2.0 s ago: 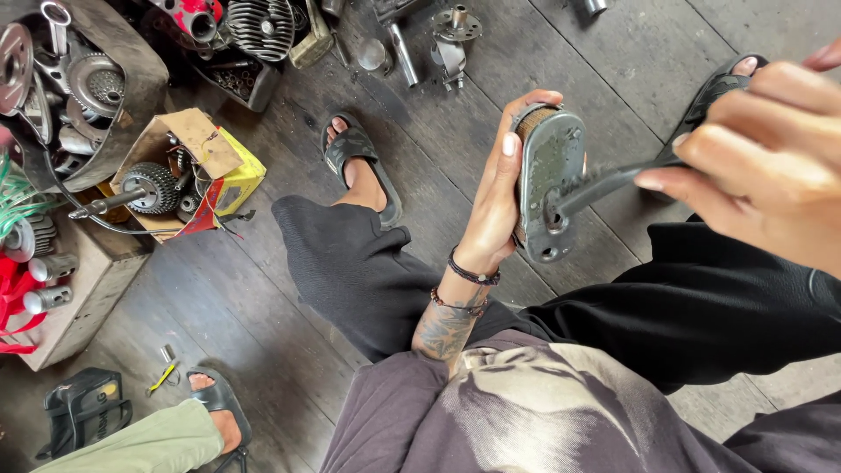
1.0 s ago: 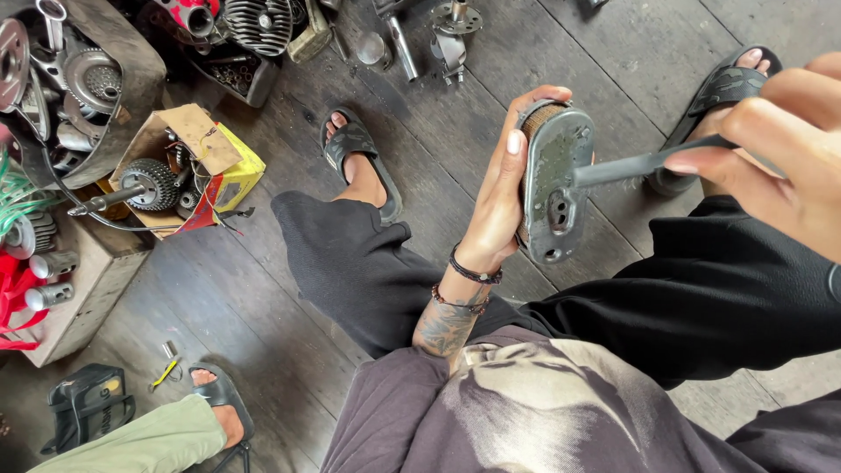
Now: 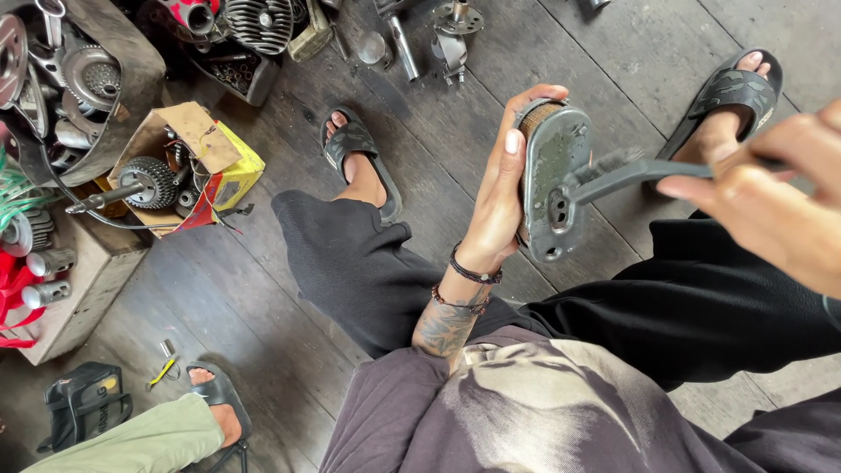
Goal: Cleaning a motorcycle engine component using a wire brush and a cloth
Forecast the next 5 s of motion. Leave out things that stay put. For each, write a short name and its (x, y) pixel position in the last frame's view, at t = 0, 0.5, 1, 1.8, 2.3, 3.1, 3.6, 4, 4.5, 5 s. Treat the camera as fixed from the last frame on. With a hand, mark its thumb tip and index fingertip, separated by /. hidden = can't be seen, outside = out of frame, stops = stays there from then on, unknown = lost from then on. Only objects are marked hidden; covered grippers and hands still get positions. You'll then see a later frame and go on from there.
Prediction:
left hand: (513, 132)/(558, 97) (513, 137)/(555, 97) (514, 137)/(562, 102) (517, 137)/(565, 102) (516, 137)/(564, 102) (515, 143)/(567, 107) (511, 134)/(563, 101) (495, 130)/(548, 95) (505, 131)/(557, 98) (505, 134)/(555, 98)
right hand: (664, 183)/(716, 128) (691, 172)/(745, 142) (659, 188)/(724, 164) (673, 174)/(721, 122) (659, 156)/(711, 115) (678, 144)/(684, 140) (632, 205)/(690, 182) (638, 187)/(689, 152) (619, 217)/(666, 194) (667, 172)/(711, 131)

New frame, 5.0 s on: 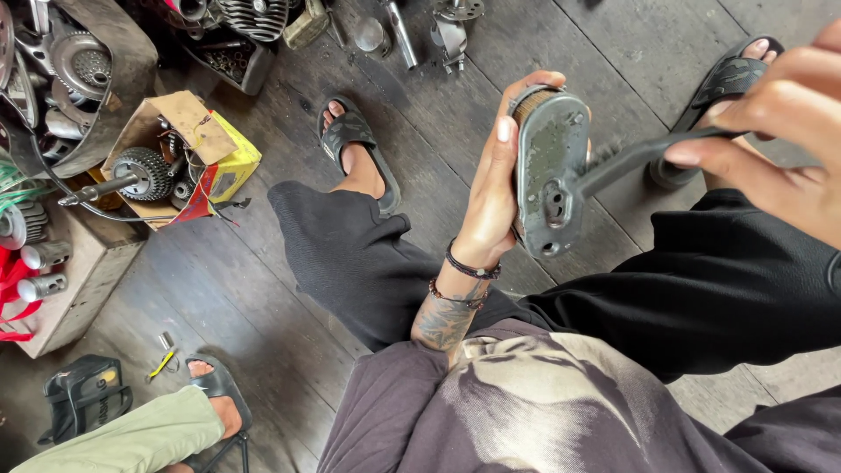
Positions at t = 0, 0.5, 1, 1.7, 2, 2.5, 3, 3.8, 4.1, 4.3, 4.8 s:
left hand: (506, 123)/(558, 85) (524, 125)/(569, 86) (522, 126)/(571, 87) (529, 129)/(581, 92) (529, 134)/(582, 98) (535, 134)/(589, 97) (542, 136)/(594, 102) (540, 135)/(592, 99) (537, 130)/(592, 93) (533, 127)/(587, 89) (510, 133)/(556, 89)
right hand: (672, 162)/(718, 119) (695, 160)/(737, 120) (686, 128)/(747, 113) (769, 128)/(735, 131) (665, 104)/(748, 114) (698, 139)/(757, 83) (684, 145)/(752, 83) (689, 138)/(750, 85) (670, 123)/(724, 98) (736, 72)/(772, 46) (664, 84)/(732, 83)

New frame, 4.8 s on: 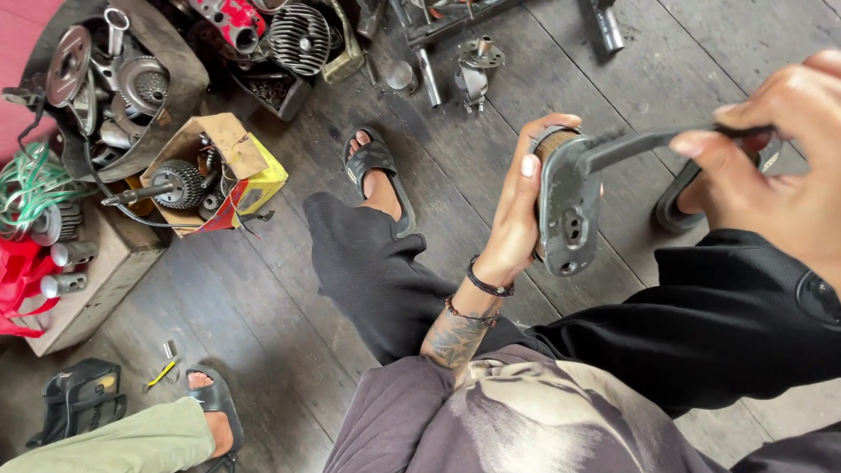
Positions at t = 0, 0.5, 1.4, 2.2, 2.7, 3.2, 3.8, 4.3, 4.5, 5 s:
left hand: (530, 159)/(572, 127) (530, 166)/(570, 127) (523, 167)/(562, 128) (518, 172)/(558, 131) (527, 170)/(567, 131) (527, 168)/(567, 130) (529, 168)/(573, 134) (523, 170)/(569, 132) stops
right hand: (666, 127)/(726, 130) (634, 156)/(702, 152) (665, 156)/(724, 137) (664, 162)/(728, 138) (659, 166)/(721, 136) (652, 160)/(719, 144) (666, 177)/(730, 158) (680, 170)/(744, 141) (684, 169)/(744, 131) (667, 163)/(728, 158)

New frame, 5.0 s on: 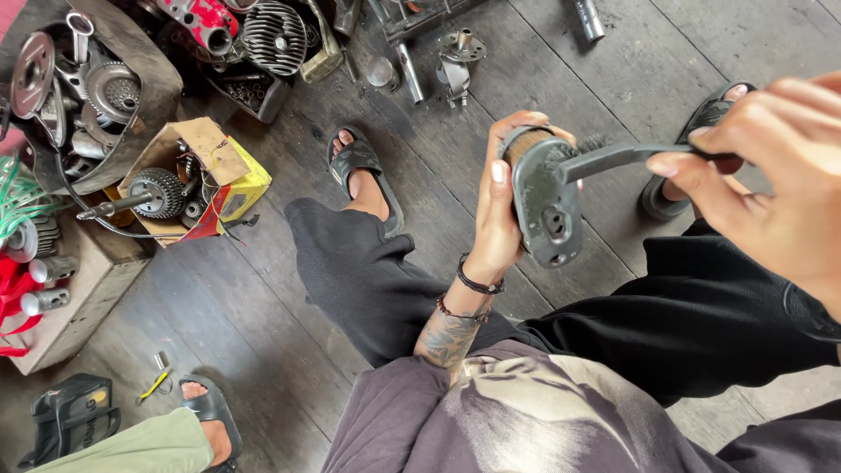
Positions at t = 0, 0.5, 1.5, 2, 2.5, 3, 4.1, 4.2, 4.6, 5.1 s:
left hand: (500, 170)/(540, 125) (486, 128)/(516, 74) (534, 192)/(566, 163) (523, 106)/(553, 91) (527, 94)/(557, 79) (530, 118)/(558, 101) (493, 147)/(525, 125) (494, 154)/(523, 131) (496, 168)/(530, 145) (491, 167)/(519, 150)
right hand: (649, 158)/(709, 151) (738, 163)/(722, 193) (623, 290)/(632, 263) (602, 164)/(611, 127) (606, 150)/(612, 114) (610, 188)/(612, 156) (571, 228)/(574, 195) (564, 218)/(565, 185) (562, 223)/(566, 185) (567, 239)/(573, 207)

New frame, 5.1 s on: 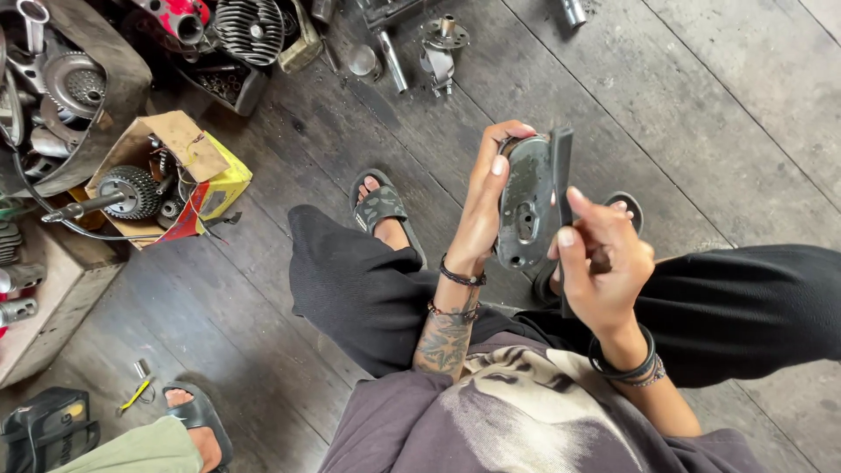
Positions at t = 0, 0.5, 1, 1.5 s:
left hand: (488, 154)/(515, 136) (492, 150)/(521, 128) (511, 157)/(537, 128) (486, 164)/(513, 133)
right hand: (568, 224)/(572, 192) (559, 225)/(561, 192) (585, 210)/(588, 174) (572, 224)/(574, 191)

